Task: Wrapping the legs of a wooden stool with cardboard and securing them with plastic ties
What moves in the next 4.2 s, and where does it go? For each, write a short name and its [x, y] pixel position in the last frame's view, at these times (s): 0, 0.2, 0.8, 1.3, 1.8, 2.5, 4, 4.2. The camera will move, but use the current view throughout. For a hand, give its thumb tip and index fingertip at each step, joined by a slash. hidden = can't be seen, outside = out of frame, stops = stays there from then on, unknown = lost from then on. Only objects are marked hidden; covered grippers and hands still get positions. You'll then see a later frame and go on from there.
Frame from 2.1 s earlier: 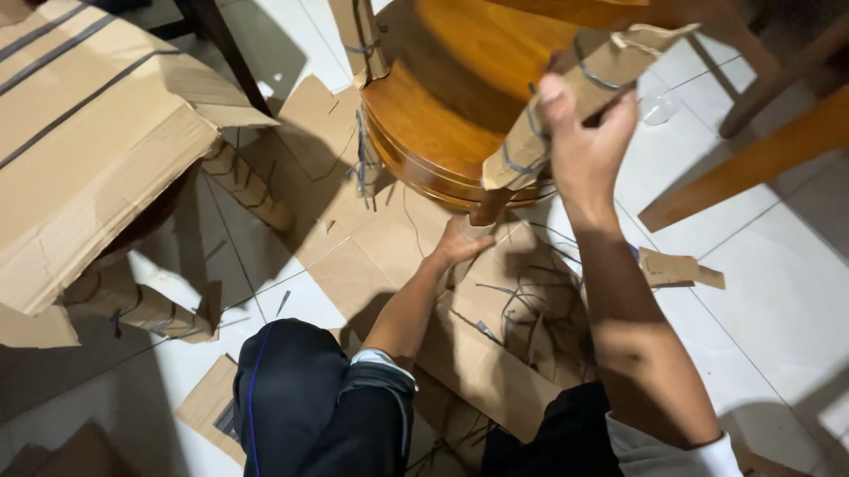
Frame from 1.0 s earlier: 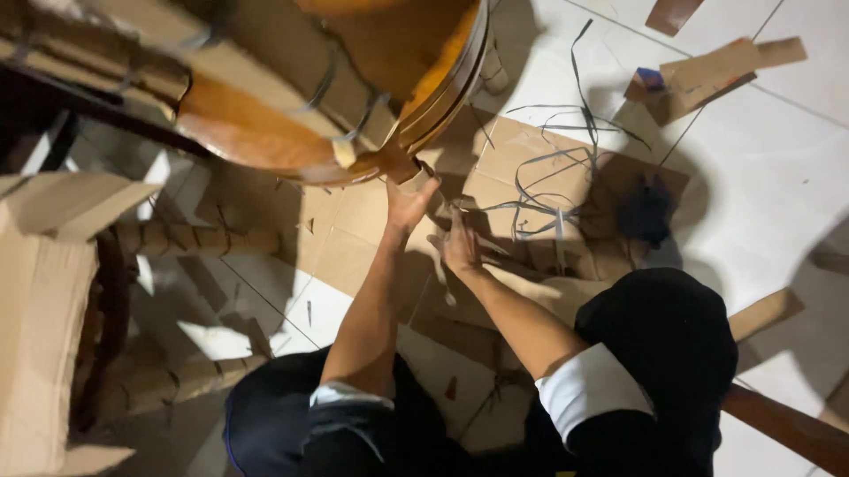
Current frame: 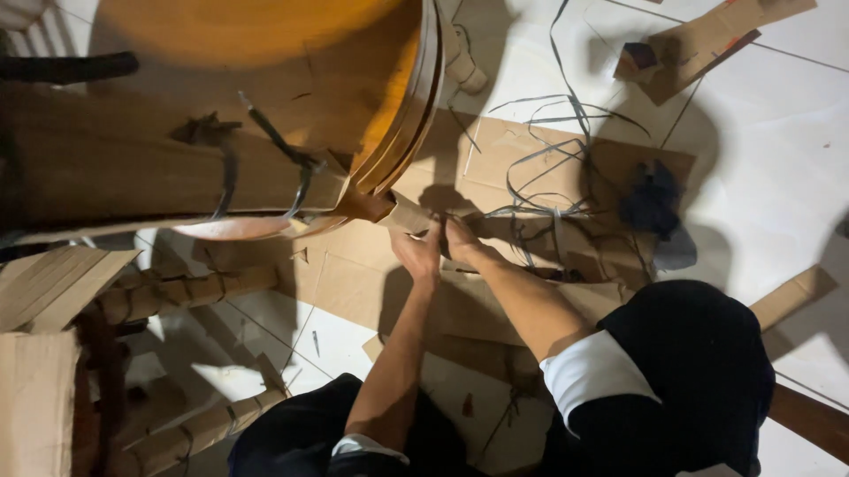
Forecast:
folded cardboard strip: [524, 310] [524, 310] [532, 323] [516, 413] [517, 358] stops
long tangled grey plastic string: [560, 162] [560, 162] [560, 162] [560, 162] [560, 162] [548, 174] [540, 183] [545, 185]
left hand: [439, 217]/[416, 217] [434, 227]/[415, 227] [435, 220]/[398, 218] [440, 215]/[404, 202] [431, 221]/[404, 204] [428, 220]/[398, 204] stops
right hand: [439, 247]/[436, 229] [443, 249]/[438, 232] [502, 270]/[512, 255] [495, 352]/[490, 333] [518, 316]/[515, 298] [505, 288]/[503, 266] outside outside/[839, 227]

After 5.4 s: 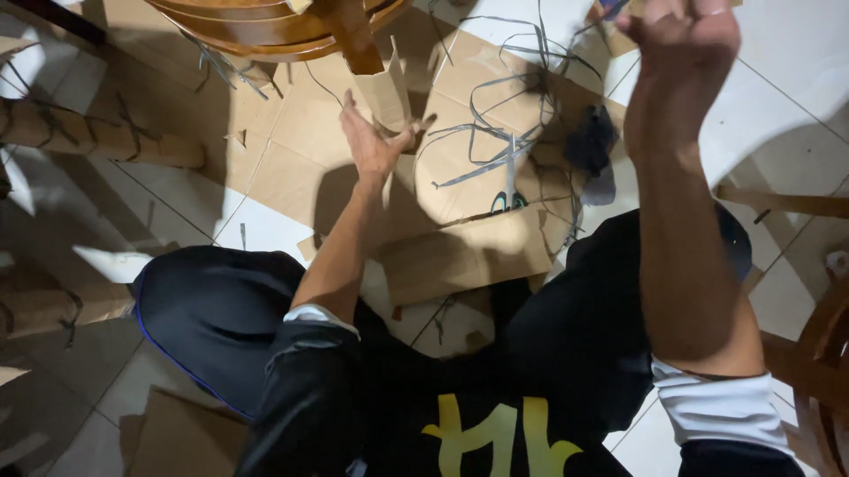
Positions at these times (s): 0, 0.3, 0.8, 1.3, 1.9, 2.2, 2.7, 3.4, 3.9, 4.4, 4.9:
cardboard leg sleeve: [385, 98] [388, 91] [388, 91] [388, 91] [388, 91] [388, 91] [388, 91] [388, 91] [388, 91] [388, 91] [384, 69]
scissors with teal and black handles: [511, 186] [511, 186] [511, 186] [511, 186] [505, 158] [478, 166] [373, 241] [462, 198] [486, 192] stops
long tangled grey plastic string: [515, 95] [506, 99] [503, 115] [491, 132] [485, 95] [494, 100] [502, 111] [508, 54] stops
grey plastic tie with knotted end: hidden hidden hidden hidden hidden hidden hidden [247, 210] [355, 174] stops
short grey plastic tie: hidden hidden hidden hidden hidden hidden hidden hidden [407, 158] [482, 83] [426, 91]
left hand: [414, 120]/[348, 92] [470, 149]/[429, 103] [404, 132]/[416, 124] [286, 184]/[297, 171] [223, 215]/[235, 194] [215, 213]/[228, 192] [204, 204]/[222, 183] [213, 212]/[236, 196] [404, 196]/[413, 210] [401, 89]/[349, 47] [399, 61]/[368, 50]
right hand: [652, 13]/outside [548, 53]/[535, 15] [518, 133]/[531, 127] [503, 199]/[515, 199] [514, 170]/[526, 173] [495, 167]/[497, 181] [418, 256]/[389, 277] [453, 220]/[458, 218] [426, 177]/[423, 159] [488, 80]/[486, 68] [419, 126]/[418, 105]

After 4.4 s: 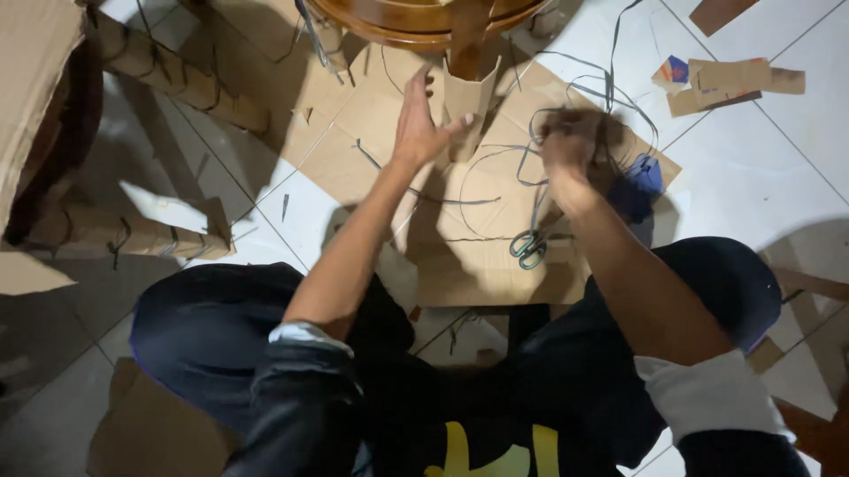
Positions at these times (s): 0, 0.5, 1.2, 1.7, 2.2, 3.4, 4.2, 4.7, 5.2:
cardboard leg sleeve: [466, 106] [464, 105] [460, 110] [462, 121] [459, 113] [450, 117] [454, 117] [455, 108] [452, 102]
short grey plastic tie: [547, 133] [485, 123] [473, 128] [474, 128] [477, 112] [454, 91] [415, 127] [441, 126] [443, 125]
left hand: [469, 121]/[428, 68] [476, 95]/[447, 77] [477, 113]/[446, 94] [475, 125]/[450, 110] [474, 117]/[447, 95] [430, 76]/[441, 89] [433, 112]/[433, 112] [443, 122]/[444, 125] [450, 132]/[449, 138]
right hand: [554, 132]/[554, 119] [470, 155]/[474, 135] [456, 150]/[466, 147] [447, 143]/[463, 140] [470, 124]/[472, 126] [445, 105]/[452, 100] [461, 101]/[474, 102] [463, 115]/[463, 118] [455, 119]/[446, 115]

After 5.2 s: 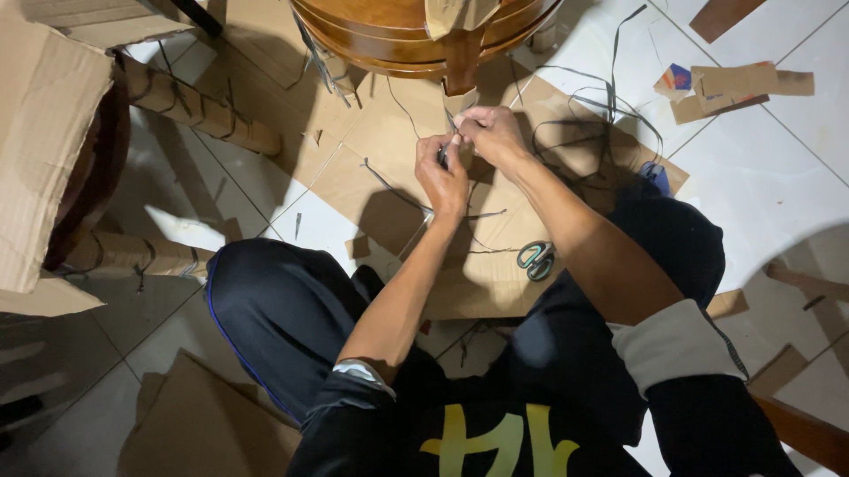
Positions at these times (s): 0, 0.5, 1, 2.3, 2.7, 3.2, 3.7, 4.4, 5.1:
short grey plastic tie: [451, 133] [447, 141] [450, 133] [453, 108] [449, 118] [453, 124] [441, 114] [463, 99] [457, 119]
left hand: [457, 138]/[457, 143] [454, 141]/[453, 145] [447, 134]/[443, 143] [460, 121]/[463, 124] [457, 125]/[459, 124] [449, 138]/[451, 155] [408, 120]/[408, 149] [451, 112]/[440, 103] [453, 116]/[448, 117]
right hand: [462, 127]/[454, 124] [449, 128]/[454, 125] [468, 121]/[464, 126] [462, 123]/[469, 131] [459, 125]/[456, 120] [463, 128]/[458, 126] [474, 101]/[481, 108] [481, 99]/[479, 109] [460, 131]/[453, 130]

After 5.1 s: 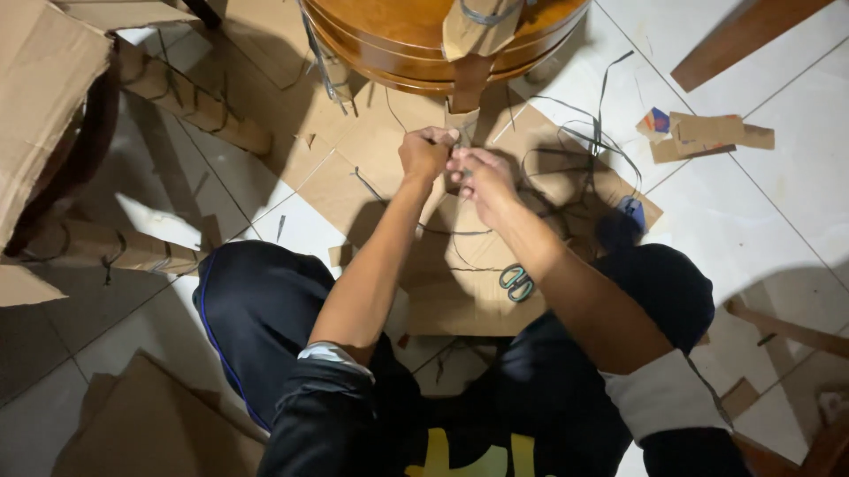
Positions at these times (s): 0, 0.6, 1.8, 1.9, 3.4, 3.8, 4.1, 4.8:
short grey plastic tie: [460, 143] [466, 142] [451, 147] [453, 144] [449, 136] [449, 140] [450, 142] [456, 124]
right hand: [465, 155]/[457, 154] [472, 146]/[463, 141] [465, 144]/[459, 138] [464, 142]/[462, 137] stops

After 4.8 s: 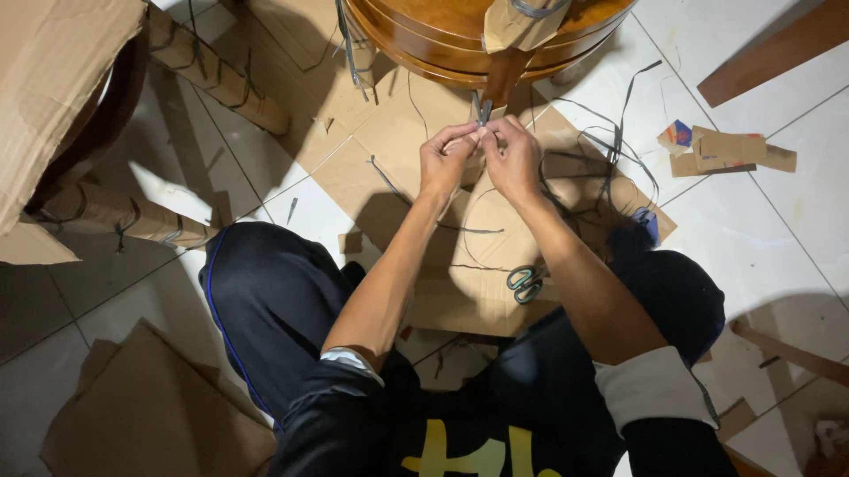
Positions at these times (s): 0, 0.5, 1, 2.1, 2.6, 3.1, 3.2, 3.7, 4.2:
grey plastic tie with knotted end: [435, 223] [435, 223] [435, 223] [417, 222] [404, 234] [479, 222] [500, 222] [504, 187] [493, 179]
left hand: [477, 138]/[475, 125] [474, 137]/[473, 133] [463, 139]/[466, 136] [420, 249]/[415, 242] [411, 237]/[418, 241] [463, 238]/[460, 238] [458, 220]/[449, 210] [471, 182]/[454, 160] [450, 195]/[443, 178]
right hand: [484, 132]/[482, 135] [485, 134]/[482, 136] [496, 129]/[493, 132] [463, 257]/[465, 231] [433, 269]/[429, 267] [491, 215]/[485, 211] [508, 208]/[504, 207] [487, 189]/[483, 181] [441, 203]/[453, 200]

